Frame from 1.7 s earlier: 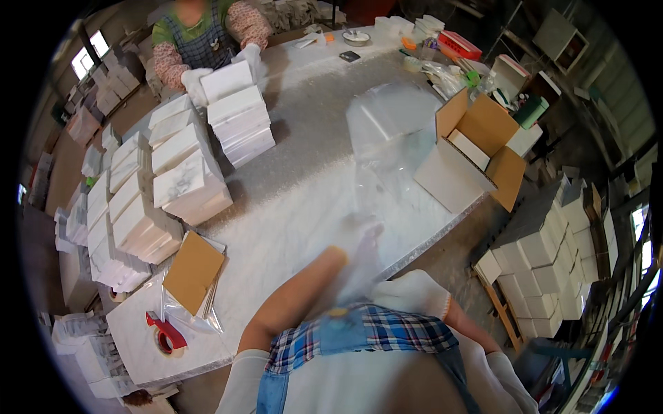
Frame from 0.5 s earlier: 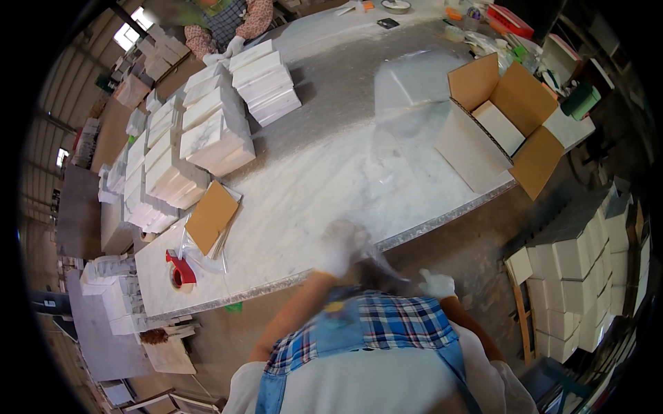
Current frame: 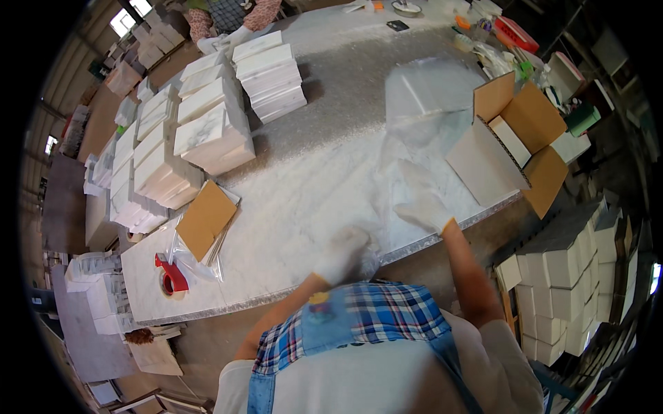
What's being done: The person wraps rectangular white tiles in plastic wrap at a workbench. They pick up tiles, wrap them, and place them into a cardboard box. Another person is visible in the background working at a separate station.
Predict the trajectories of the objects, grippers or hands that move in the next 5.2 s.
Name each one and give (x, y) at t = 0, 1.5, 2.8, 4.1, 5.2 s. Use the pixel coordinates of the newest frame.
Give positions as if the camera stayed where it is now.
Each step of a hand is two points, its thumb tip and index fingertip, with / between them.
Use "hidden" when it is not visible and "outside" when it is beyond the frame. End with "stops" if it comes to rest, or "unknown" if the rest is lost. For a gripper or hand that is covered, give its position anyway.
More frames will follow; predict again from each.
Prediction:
clear plastic sheet: (385, 223) (407, 240) (311, 228) (310, 243) (300, 236)
left hand: (365, 237)/(367, 236) (378, 288)/(375, 293) (300, 211)/(305, 204) (297, 216)/(304, 206) (300, 210)/(305, 201)
right hand: (401, 206)/(404, 163) (431, 191)/(431, 185) (295, 179)/(294, 166) (327, 289)/(320, 278) (310, 223)/(307, 225)

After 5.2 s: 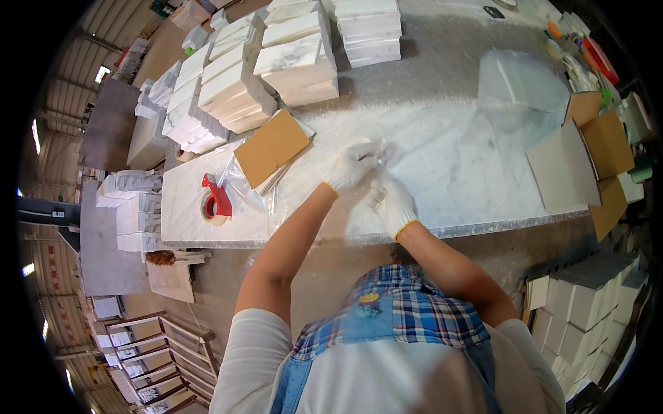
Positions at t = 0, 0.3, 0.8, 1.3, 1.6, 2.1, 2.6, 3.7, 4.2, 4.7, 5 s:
clear plastic sheet: (368, 186) (355, 192) (345, 220) (329, 225) (328, 227) (352, 229) (387, 227) (396, 176) (379, 162) (380, 158) (377, 157)
left hand: (375, 161)/(382, 153) (371, 169)/(379, 166) (378, 186)/(390, 163) (381, 187)/(392, 164) (382, 187)/(391, 163) (390, 176)/(388, 152) (395, 161)/(380, 143) (408, 165)/(389, 141) (422, 188)/(412, 162) (425, 190)/(430, 176) (408, 176)/(406, 159)
right hand: (383, 175)/(379, 178) (382, 178)/(380, 180) (357, 247)/(355, 247) (301, 255)/(300, 254) (300, 256)/(297, 260) (361, 274)/(357, 272) (426, 268)/(423, 266) (397, 144)/(407, 116) (392, 122)/(392, 121) stops

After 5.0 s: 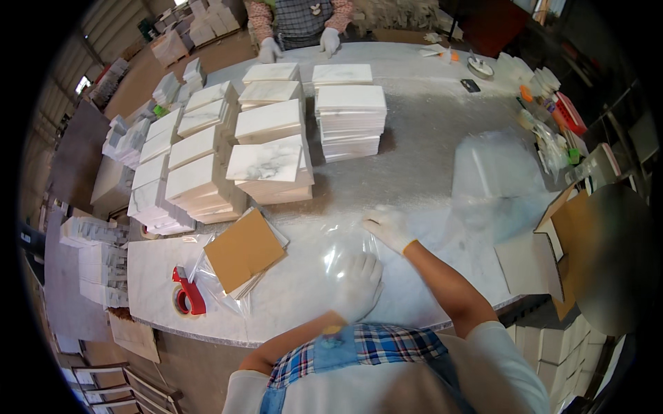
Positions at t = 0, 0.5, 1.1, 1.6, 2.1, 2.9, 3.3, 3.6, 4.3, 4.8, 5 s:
white rectangular tile: (350, 98) (350, 98) (350, 98) (350, 98) (350, 98) (350, 98) (362, 100) (352, 97) (386, 155) (365, 266) (365, 266)
left hand: (382, 283)/(379, 267) (368, 292)/(362, 270) (260, 185)/(265, 132) (261, 170)/(259, 147) (269, 171)/(262, 146) (312, 132)/(312, 101) (353, 113)/(350, 97) (338, 113)/(346, 81) (378, 183)/(379, 134) (367, 284)/(354, 251) (368, 284)/(358, 250)

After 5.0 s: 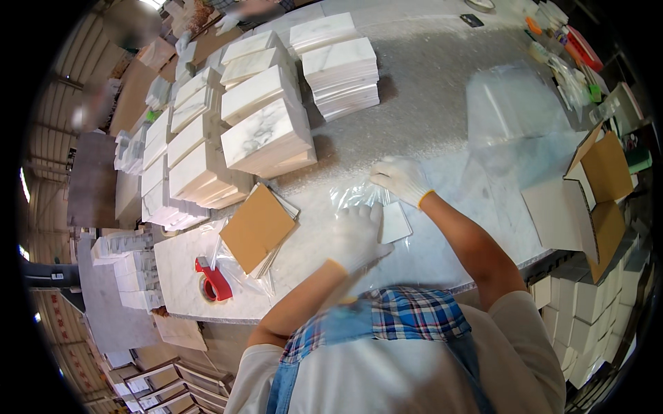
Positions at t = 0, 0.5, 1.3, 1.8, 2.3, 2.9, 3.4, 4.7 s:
clear plastic sheet: (373, 225) (374, 227) (378, 259) (379, 256) (383, 250) (379, 252) (383, 264) (386, 273)
white rectangular tile: (338, 56) (338, 56) (338, 56) (338, 56) (339, 57) (343, 59) (374, 230) (374, 237)
left hand: (388, 245)/(373, 209) (393, 246)/(376, 213) (350, 245)/(350, 244) (341, 257)/(341, 246) (343, 70)/(334, 45) (337, 84)/(328, 52) (376, 252)/(367, 214) (354, 276)/(358, 272)
right hand: (375, 177)/(377, 175) (375, 176)/(376, 175) (401, 248)/(402, 243) (410, 256)/(404, 250) (411, 260)/(401, 251) (409, 265)/(400, 252) (412, 261)/(404, 252) (404, 307)/(401, 303)

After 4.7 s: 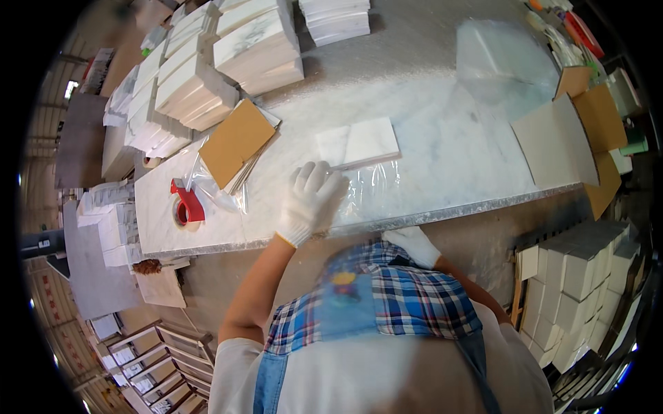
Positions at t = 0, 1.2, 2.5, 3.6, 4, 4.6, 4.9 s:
clear plastic sheet: (368, 191) (354, 153) (353, 134) (354, 134) (357, 133) (350, 127) (356, 131)
left hand: (333, 185)/(336, 177) (332, 121)/(337, 121) (327, 102)/(331, 109) (334, 103)/(331, 103) (332, 100)/(326, 105) (332, 99)/(329, 109) (328, 99)/(326, 103)
right hand: (387, 237)/(384, 236) (377, 128)/(378, 122) (398, 117)/(401, 113) (346, 4)/outside (351, 4)/outside (347, 7)/outside (348, 7)/outside

